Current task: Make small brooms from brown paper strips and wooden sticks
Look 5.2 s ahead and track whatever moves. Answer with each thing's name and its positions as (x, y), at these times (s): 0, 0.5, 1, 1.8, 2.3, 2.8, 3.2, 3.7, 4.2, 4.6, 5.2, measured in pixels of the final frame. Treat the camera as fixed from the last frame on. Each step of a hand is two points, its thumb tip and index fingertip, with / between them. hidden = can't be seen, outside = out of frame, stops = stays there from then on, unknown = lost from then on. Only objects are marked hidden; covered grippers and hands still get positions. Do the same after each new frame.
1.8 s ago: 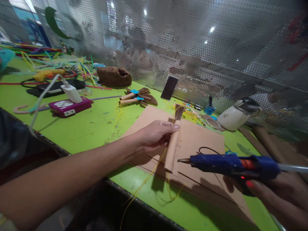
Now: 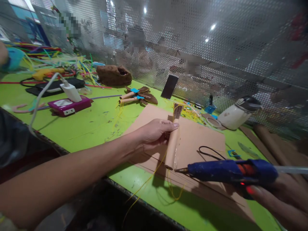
blue hot glue gun: (234, 169) (230, 163) (223, 165) (228, 159) (226, 161) (230, 153) (230, 159) (228, 156) (228, 154) (228, 150) (226, 155)

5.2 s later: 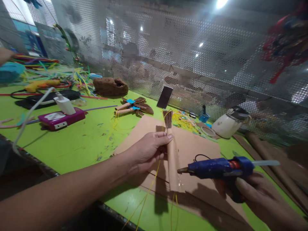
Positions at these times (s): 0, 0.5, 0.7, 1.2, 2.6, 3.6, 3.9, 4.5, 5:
small brown paper broom with yellow string: (171, 151) (172, 152) (172, 153) (172, 153) (174, 158) (180, 159) (179, 158) stops
blue hot glue gun: (223, 169) (223, 168) (221, 171) (222, 169) (223, 157) (231, 152) (235, 153) stops
left hand: (174, 138)/(177, 140) (174, 139)/(178, 142) (175, 140)/(178, 141) (177, 140)/(177, 142) (182, 144)/(182, 148) (187, 146)/(189, 148) (186, 146)/(189, 146) (186, 146)/(192, 144) (186, 147)/(192, 146)
right hand: (233, 181)/(228, 196) (233, 178)/(226, 196) (234, 180)/(227, 198) (234, 179)/(227, 196) (229, 168)/(223, 182) (237, 161)/(227, 174) (240, 163)/(228, 173) (239, 163)/(227, 170) (239, 164)/(230, 177)

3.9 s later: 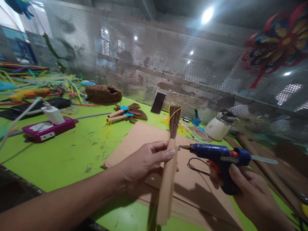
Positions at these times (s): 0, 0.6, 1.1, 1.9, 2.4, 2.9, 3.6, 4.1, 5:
small brown paper broom with yellow string: (170, 165) (169, 165) (169, 164) (168, 164) (168, 164) (165, 162) (167, 162) (162, 151) (159, 159)
blue hot glue gun: (223, 157) (222, 155) (223, 156) (218, 160) (219, 158) (215, 167) (215, 159) (232, 140) (199, 153)
left hand: (176, 153)/(180, 152) (177, 152)/(183, 150) (176, 153)/(183, 152) (176, 150)/(181, 147) (174, 150)/(180, 151) (172, 147)/(177, 148) (174, 149)/(177, 148) (169, 145)/(166, 144) (169, 153)/(163, 155)
right hand: (228, 167)/(218, 177) (227, 166)/(217, 174) (227, 168)/(220, 181) (225, 171)/(215, 180) (225, 170)/(216, 180) (223, 180)/(218, 197) (221, 169)/(218, 187) (225, 144)/(226, 144) (166, 178)/(168, 181)

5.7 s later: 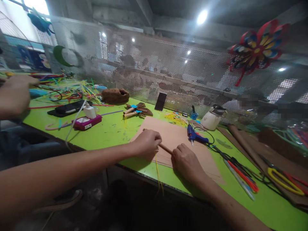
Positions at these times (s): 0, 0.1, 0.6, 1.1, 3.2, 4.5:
small brown paper broom with yellow string: (162, 146) (165, 148) (166, 148) stops
left hand: (161, 142)/(160, 144) (166, 147)/(166, 149) (170, 148)/(166, 151) (169, 147)/(168, 151) (169, 147)/(167, 148) (168, 145)/(169, 145)
right hand: (175, 155)/(175, 159) (175, 155)/(175, 160) (176, 154)/(176, 158) (179, 158)/(179, 161) (183, 159)/(185, 164) (184, 159)/(186, 163)

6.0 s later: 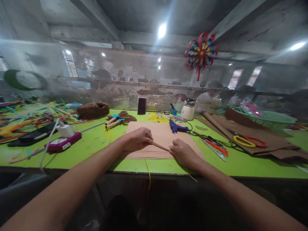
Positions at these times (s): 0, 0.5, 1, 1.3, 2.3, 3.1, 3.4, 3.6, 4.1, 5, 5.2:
small brown paper broom with yellow string: (154, 143) (153, 143) (154, 144) (151, 137) (154, 124) (165, 135) (164, 134) (164, 134) (165, 136) (157, 127) (156, 126)
left hand: (154, 143)/(153, 143) (151, 143)/(153, 142) (152, 144)/(151, 143) (150, 131)/(151, 130) (154, 123)/(158, 123) (165, 134)/(170, 134) (166, 136)/(169, 135) (166, 137)/(168, 135) (168, 140)/(167, 139) (160, 124)/(158, 125) (160, 126)/(158, 126)
right hand: (170, 150)/(174, 155) (172, 153)/(175, 156) (169, 150)/(172, 150) (166, 145)/(168, 150) (163, 133)/(161, 131) (167, 126)/(164, 130) (173, 123)/(165, 130) (172, 122)/(164, 132) (166, 128)/(167, 137) (155, 138)/(157, 143) (157, 140)/(160, 145)

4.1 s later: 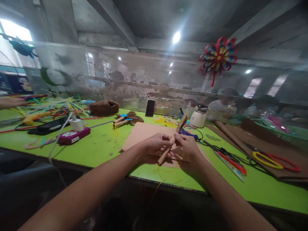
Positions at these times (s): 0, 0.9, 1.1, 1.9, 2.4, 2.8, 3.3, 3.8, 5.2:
small brown paper broom with yellow string: (173, 141) (165, 130) (164, 129) (160, 132) (159, 133) (161, 131) (160, 129) (162, 127) (165, 126)
left hand: (177, 146)/(175, 145) (168, 128)/(166, 129) (168, 129)/(166, 129) (164, 126)/(164, 127) (160, 124)/(160, 126) (162, 125)/(163, 130) (162, 124)/(164, 129) (159, 121)/(159, 119) (166, 121)/(168, 126)
right hand: (174, 133)/(174, 143) (162, 142)/(164, 148) (164, 144)/(167, 151) (162, 147)/(164, 150) (162, 149)/(165, 152) (165, 148)/(168, 152) (163, 146)/(166, 151) (166, 144)/(168, 147) (166, 141)/(167, 146)

